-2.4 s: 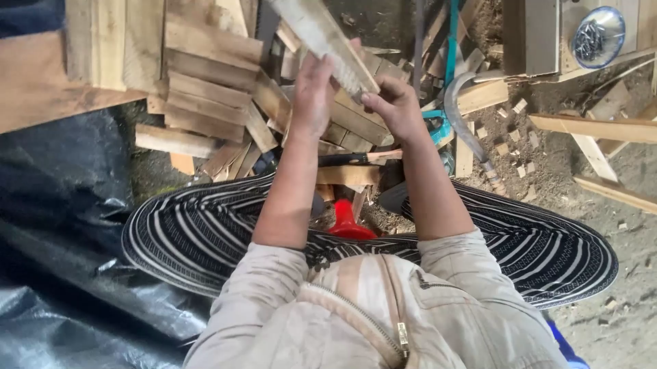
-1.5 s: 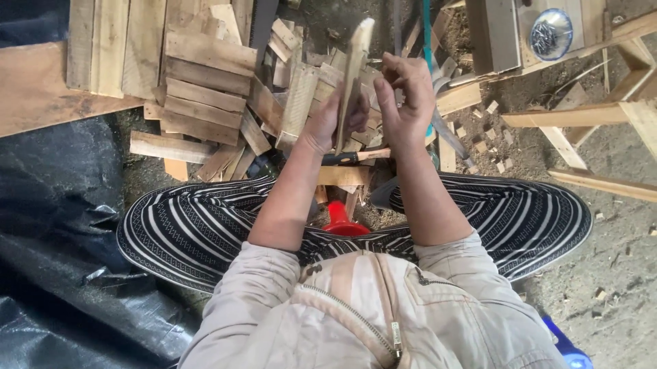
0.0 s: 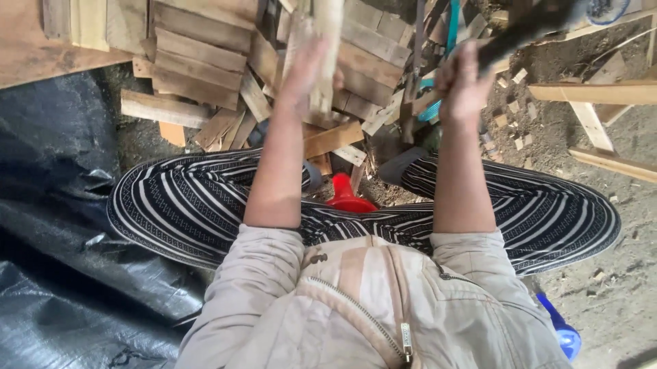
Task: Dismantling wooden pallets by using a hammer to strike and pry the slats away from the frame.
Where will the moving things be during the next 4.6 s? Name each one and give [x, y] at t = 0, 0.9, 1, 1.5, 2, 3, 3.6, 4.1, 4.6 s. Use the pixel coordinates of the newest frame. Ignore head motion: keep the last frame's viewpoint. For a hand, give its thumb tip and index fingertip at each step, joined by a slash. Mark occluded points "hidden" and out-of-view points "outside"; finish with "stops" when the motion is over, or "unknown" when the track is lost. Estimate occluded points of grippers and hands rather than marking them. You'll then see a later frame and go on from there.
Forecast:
claw hammer with black grip: [483, 59] [579, 92] [578, 93] [594, 116] [610, 146] [626, 152] [626, 120] [626, 90] [580, 87]
pale wooden slat with nails: [325, 51] [392, 85] [393, 85] [415, 95] [429, 96] [424, 82] [401, 83] [364, 58] [356, 50]
left hand: [325, 38]/[336, 33] [384, 87]/[393, 109] [388, 87]/[397, 113] [400, 97]/[403, 129] [410, 113]/[415, 136] [402, 108]/[417, 102] [400, 110]/[401, 105] [397, 94]/[398, 72] [394, 94]/[388, 70]
right hand: [470, 44]/[464, 59] [614, 72]/[552, 73] [617, 78]/[556, 81] [644, 103]/[595, 104] outside/[637, 141] outside/[646, 148] unknown

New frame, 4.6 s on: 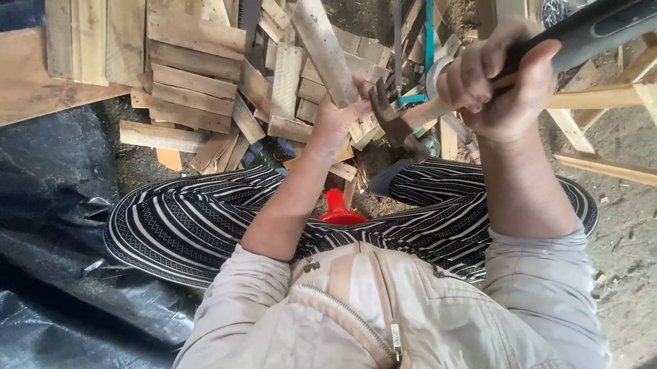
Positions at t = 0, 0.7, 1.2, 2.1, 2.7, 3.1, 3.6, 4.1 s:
claw hammer with black grip: [508, 74] [355, 152] [355, 152] [355, 152] [355, 152] [355, 152] [355, 151] [482, 69]
pale wooden slat with nails: [333, 67] [287, 49] [318, 56] [354, 73] [363, 73] [338, 71] [337, 61] [348, 64]
left hand: [371, 103]/[364, 82] [328, 87]/[313, 65] [346, 94]/[335, 78] [360, 98]/[368, 87] [352, 81]/[369, 94] [342, 80]/[352, 75] [342, 73]/[355, 82] [339, 86]/[356, 82]
right hand: [551, 48]/[500, 75] [354, 158]/[349, 153] [349, 101]/[349, 90] [409, 68]/[409, 64] [384, 33]/[390, 32] [367, 91]/[377, 97] [349, 160]/[346, 154] [471, 54]/[472, 61]

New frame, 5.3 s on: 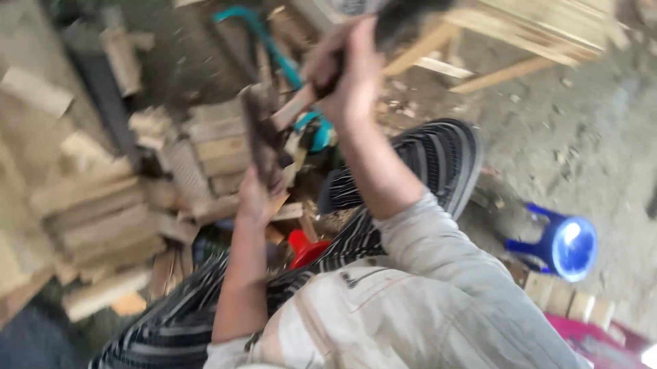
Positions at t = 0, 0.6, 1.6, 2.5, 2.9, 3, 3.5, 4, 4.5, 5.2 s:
claw hammer with black grip: [334, 70] [447, 41] [262, 147] [215, 178] [192, 192] [193, 197] [219, 195] [220, 197] [203, 201] [205, 168]
pale wooden slat with nails: [259, 144] [265, 136] [159, 133] [141, 156] [145, 157] [137, 157] [147, 155] [137, 158] [142, 166] [154, 169]
left hand: [254, 161]/[272, 162] [259, 155]/[282, 156] [217, 146]/[213, 135] [184, 158]/[174, 148] [193, 156]/[180, 147] [191, 156]/[180, 146] [201, 156]/[189, 147] [180, 158]/[181, 151] [156, 180]/[166, 153] [158, 174]/[172, 152]
right hand: [375, 24]/[330, 58] [384, 36]/[361, 56] [344, 122]/[312, 122] [220, 190]/[222, 178] [207, 196]/[203, 169] [208, 202]/[200, 176] [212, 161]/[203, 151] [322, 15]/[328, 19] [240, 197]/[178, 163] [213, 173]/[207, 166]

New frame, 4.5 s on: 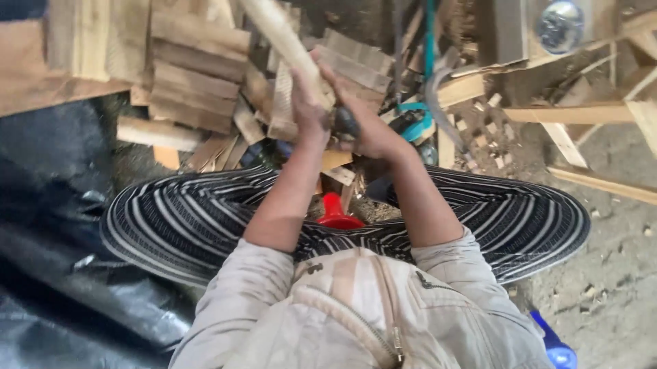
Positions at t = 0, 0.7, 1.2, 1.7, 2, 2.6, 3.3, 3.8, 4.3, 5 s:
claw hammer with black grip: [344, 123] [370, 94] [433, 100] [439, 117] [448, 117] [353, 174] [344, 192] [495, 159] [506, 150] [464, 138]
pale wooden slat with nails: [291, 49] [315, 62] [283, 76] [318, 75] [322, 77] [296, 92] [292, 107] [317, 102] [339, 124] [328, 124]
left hand: [294, 71]/[316, 52] [321, 70]/[335, 58] [268, 41]/[283, 43] [309, 56]/[330, 51] [317, 65]/[333, 47] [279, 54]/[271, 48] [268, 74]/[264, 77] [310, 67]/[324, 72] [357, 102]/[353, 83] [343, 97]/[331, 82]
right hand: [348, 138]/[330, 70] [343, 100]/[344, 91] [412, 88]/[402, 69] [448, 100]/[407, 105] [478, 102]/[433, 109] [323, 179]/[335, 176] [311, 195]/[331, 200] [513, 158]/[479, 166] [520, 148]/[487, 154] [437, 144]/[431, 150]

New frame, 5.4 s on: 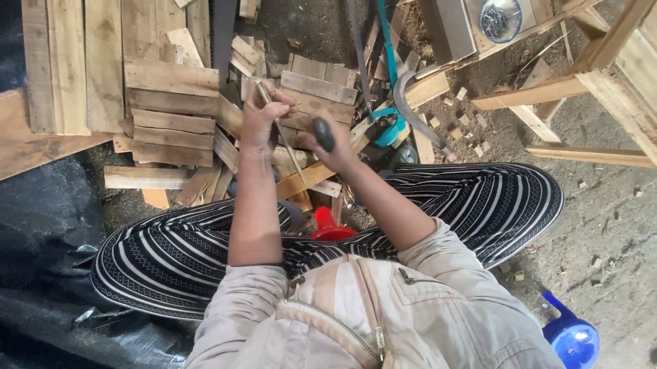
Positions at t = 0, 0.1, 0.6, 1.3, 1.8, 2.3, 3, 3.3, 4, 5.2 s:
claw hammer with black grip: [321, 135] [312, 142] [290, 150] [289, 166] [303, 185] [305, 207] [340, 127] [355, 112] [354, 134] [343, 153]
pale wooden slat with nails: [281, 131] [280, 130] [282, 123] [275, 126] [271, 120] [263, 124] [280, 120] [292, 138] [294, 133] [286, 135]
left hand: [289, 104]/[270, 94] [295, 106]/[276, 93] [302, 111]/[288, 97] [294, 97]/[263, 85] [249, 82]/[259, 59] [239, 82]/[249, 70] [268, 82]/[269, 71] [271, 96]/[292, 106] [290, 131]/[287, 130] [284, 138]/[276, 148]
right hand: [299, 137]/[307, 115] [291, 148]/[301, 123] [311, 120]/[313, 101] [443, 50]/[444, 47] [347, 157]/[332, 128] [306, 202]/[294, 196] [318, 139]/[318, 134] [335, 123]/[330, 124] [347, 143]/[341, 130] [326, 146]/[326, 136]

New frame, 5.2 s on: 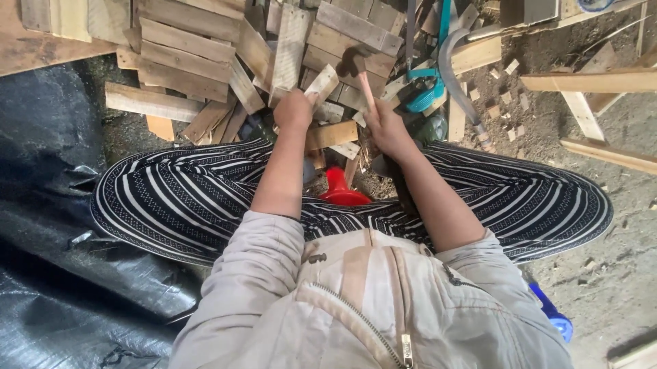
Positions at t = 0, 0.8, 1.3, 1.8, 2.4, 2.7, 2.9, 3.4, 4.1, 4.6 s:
claw hammer with black grip: [380, 128] [379, 115] [423, 119] [545, 96] [570, 112] [565, 125] [570, 130] [550, 127] [517, 195] [503, 185]
pale wooden slat with nails: [316, 92] [319, 86] [343, 69] [378, 90] [400, 107] [405, 113] [385, 139] [381, 156] stops
left hand: [313, 94]/[301, 104] [315, 85]/[308, 97] [335, 58]/[354, 74] [372, 80]/[380, 103] [394, 101]/[401, 123] [397, 99]/[408, 118] [394, 131]/[387, 133] [400, 99]/[403, 99] outside/[539, 10] [282, 75]/[261, 63]
right hand: [363, 117]/[364, 104] [365, 103]/[373, 60] [396, 118]/[413, 87] [576, 77]/[527, 73] [599, 102]/[554, 100] [579, 114]/[538, 110] [595, 120]/[550, 118] [618, 117]/[556, 122] [539, 186]/[497, 190] [500, 176]/[473, 179]

